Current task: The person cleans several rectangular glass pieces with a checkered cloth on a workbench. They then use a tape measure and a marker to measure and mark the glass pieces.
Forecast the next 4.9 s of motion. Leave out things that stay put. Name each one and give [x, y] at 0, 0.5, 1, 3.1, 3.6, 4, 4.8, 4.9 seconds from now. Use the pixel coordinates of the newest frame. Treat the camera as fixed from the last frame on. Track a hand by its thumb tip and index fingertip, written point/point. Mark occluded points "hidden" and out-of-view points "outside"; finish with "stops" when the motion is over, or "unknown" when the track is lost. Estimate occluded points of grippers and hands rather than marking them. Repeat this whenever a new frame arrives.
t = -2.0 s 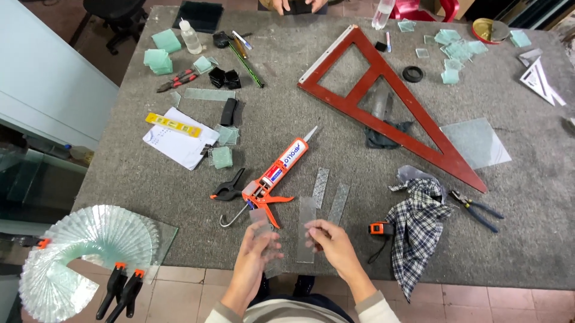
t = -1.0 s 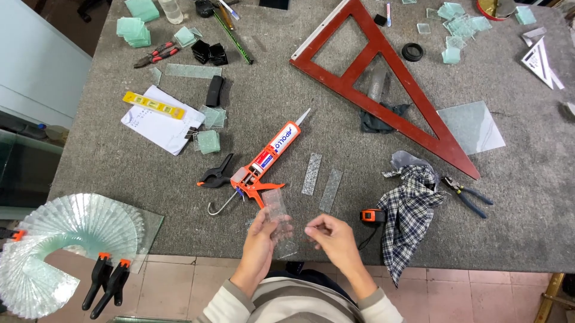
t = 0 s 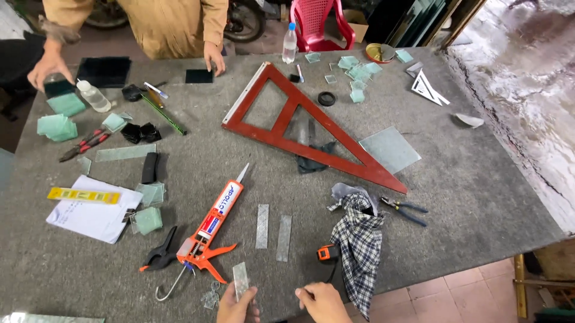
patterned glass strip: [242, 285] [251, 274] [289, 240] [326, 204] [326, 204] [323, 209] [336, 245] [336, 245]
clear glass strip: [243, 286] [252, 276] [289, 241] [324, 208] stops
checkered cloth: [358, 244] [358, 244] [354, 244] hidden [496, 196] stops
orange and black tape measure: [328, 253] [328, 253] [328, 253] [328, 253] [345, 252] [358, 250] [364, 264] [361, 269]
white marker with blue end: [299, 73] [299, 73] [299, 73] hidden [316, 252] [360, 241] [380, 249] [379, 256]
left hand: [255, 286]/[250, 285] [258, 278]/[251, 274] [289, 252]/[283, 234] [300, 177]/[269, 160] [308, 186]/[296, 169] [323, 217]/[320, 207] [359, 260]/[360, 257] [358, 268]/[357, 264]
right hand: [297, 289]/[302, 308] [328, 293]/[330, 280] [349, 231]/[377, 226] unknown

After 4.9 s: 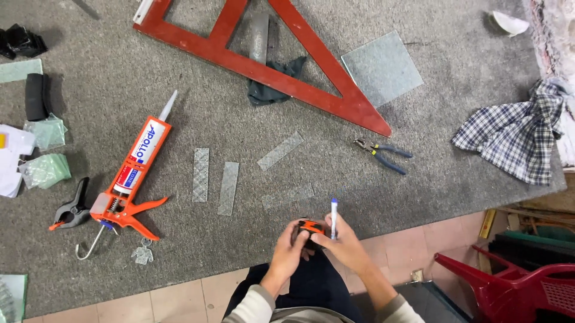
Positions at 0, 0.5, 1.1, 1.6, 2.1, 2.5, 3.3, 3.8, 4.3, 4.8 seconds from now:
patterned glass strip: [292, 195] [292, 195] [292, 195] [292, 195] [344, 169] [295, 202] stops
orange and black tape measure: [311, 231] [308, 234] [354, 182] [341, 211] [403, 263] [366, 221] [348, 210] [340, 195] [334, 195] [334, 193]
white marker with blue end: [334, 218] [311, 222] [348, 165] [350, 196] [435, 260] [394, 210] [353, 202] [344, 184] [340, 181] [349, 178]
left hand: [307, 231]/[309, 223] [300, 236]/[297, 233] [262, 209]/[259, 214] [306, 218]/[306, 212] [333, 185]/[329, 169] [281, 215]/[278, 201] [295, 227]/[294, 224] [273, 205]/[267, 204] [288, 214]/[291, 204] [322, 217]/[314, 195]
right hand: [314, 235]/[323, 227] [312, 246]/[316, 229] [359, 194]/[359, 177] [347, 218]/[355, 209] [402, 272]/[410, 257] [373, 233]/[381, 223] [353, 223]/[355, 207] [346, 204]/[350, 192] [339, 204]/[343, 191] [337, 200]/[346, 186]

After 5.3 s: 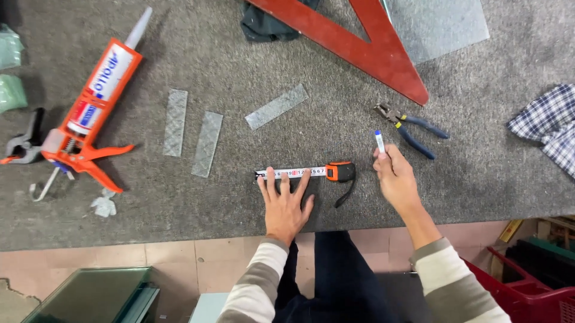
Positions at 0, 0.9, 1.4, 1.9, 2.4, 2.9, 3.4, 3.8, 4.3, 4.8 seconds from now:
white marker with blue end: [381, 146] [383, 139] [383, 150] [306, 177] [307, 183] [419, 128] [296, 158] [368, 143] [350, 155] [345, 157]
translucent blue marker cap: hidden hidden [378, 173] [296, 187] [294, 192] [296, 196] [300, 190] [303, 185] [306, 179] [309, 178]
left hand: [313, 194]/[310, 168] [313, 193]/[312, 169] [312, 194]/[311, 169] [302, 190]/[294, 179] [299, 190]/[294, 188] [295, 192]/[294, 195] [303, 188]/[298, 184] [302, 186]/[298, 180] [301, 180]/[304, 168] [306, 179]/[307, 167]
right hand: [384, 155]/[372, 158] [385, 142]/[374, 148] [386, 141]/[373, 142] [300, 180]/[298, 181] [303, 183]/[299, 189] [420, 125]/[404, 132] [289, 149]/[283, 149] [350, 133]/[344, 142] [332, 158]/[344, 156] [328, 152]/[346, 157]

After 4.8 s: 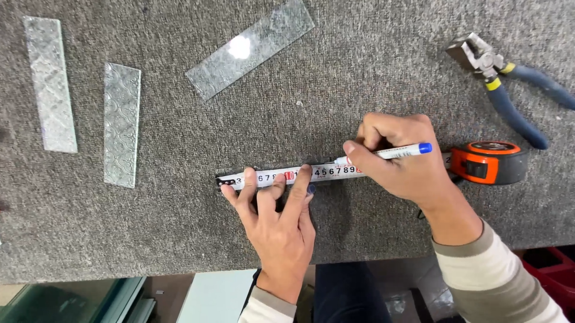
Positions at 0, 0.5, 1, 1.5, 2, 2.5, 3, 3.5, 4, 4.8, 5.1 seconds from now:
white marker with blue end: [382, 154] [380, 155] [379, 155] [380, 155] [382, 154] [396, 147] [412, 157] [384, 167] [380, 169] [381, 166] [398, 159]
translucent blue marker cap: [310, 189] [310, 190] [310, 190] [310, 191] [310, 191] [308, 191] [303, 203] stops
left hand: [305, 191]/[307, 170] [306, 190]/[308, 170] [305, 191]/[307, 171] [304, 191]/[307, 171] [304, 191]/[307, 171] [302, 193]/[304, 171] [299, 206]/[299, 182] [300, 203]/[303, 181] stops
right hand: [347, 144]/[383, 157] [344, 144]/[378, 159] [343, 145]/[379, 160] [343, 145]/[377, 159] [345, 142]/[380, 155] [358, 134]/[397, 149] [371, 146]/[410, 164] [346, 156]/[378, 169] [343, 157]/[375, 170] [344, 154]/[376, 168] [370, 157]/[361, 160]

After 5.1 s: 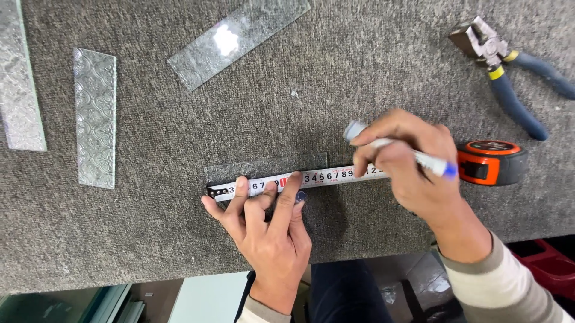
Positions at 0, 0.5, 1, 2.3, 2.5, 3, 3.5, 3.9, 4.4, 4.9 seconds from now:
patterned glass strip: [267, 173] [267, 173] [282, 175] outside stops
clear glass strip: [238, 39] [238, 39] [238, 39] [308, 175] stops
orange and black tape measure: [491, 163] [473, 170] [470, 156] [469, 155] [458, 162] [342, 244] [406, 186] [399, 177] [389, 177] [554, 137]
white marker with blue end: [402, 153] [495, 180] [509, 169] [521, 171] [512, 178] [379, 249] [445, 192] [433, 181] [420, 177] [517, 198]
translucent blue marker cap: [300, 196] [282, 204] [267, 196] [277, 190] [212, 165] [182, 140] stops
left hand: [294, 199]/[298, 177] [275, 212]/[282, 194] [272, 197]/[259, 195] [302, 202]/[281, 188] [240, 185]/[218, 165] [329, 249]/[320, 231] [259, 210]/[254, 213] [258, 175]/[235, 175] [308, 206]/[285, 167] [359, 209]/[348, 163]
right hand: [373, 151]/[362, 154] [456, 182]/[477, 192] [454, 172]/[497, 184] [458, 175]/[506, 177] [443, 183]/[491, 188] [363, 265]/[365, 265] [422, 217]/[425, 207] [422, 203]/[426, 197] [413, 199]/[412, 191] [421, 218]/[475, 212]

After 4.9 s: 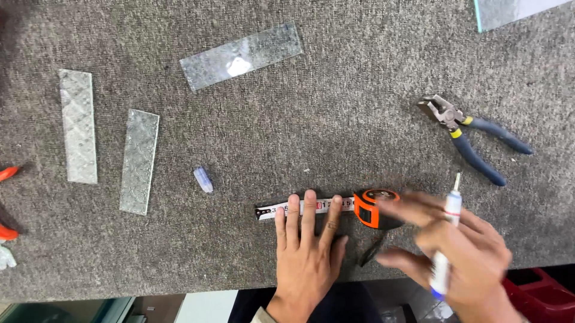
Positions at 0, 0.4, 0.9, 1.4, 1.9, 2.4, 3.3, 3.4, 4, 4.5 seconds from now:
white marker with blue end: [447, 240] [333, 161] [422, 186] [408, 193] [405, 192] [406, 192] [415, 188] [415, 190] [423, 197] [420, 197]
left hand: [346, 237]/[336, 199] [343, 236]/[332, 205] [349, 231]/[339, 200] [349, 231]/[338, 199] [349, 231]/[338, 199] [350, 231]/[339, 199] [349, 232]/[338, 199] [348, 232]/[337, 200] [345, 241]/[337, 210] [345, 240]/[336, 208]
right hand: [381, 252]/[421, 248] [348, 147]/[310, 162] [388, 182]/[416, 181] [372, 182]/[412, 192] [370, 180]/[409, 193] [371, 179]/[408, 193] [381, 176]/[419, 188] [382, 179]/[419, 188] [391, 183]/[427, 198] [388, 180]/[424, 196]

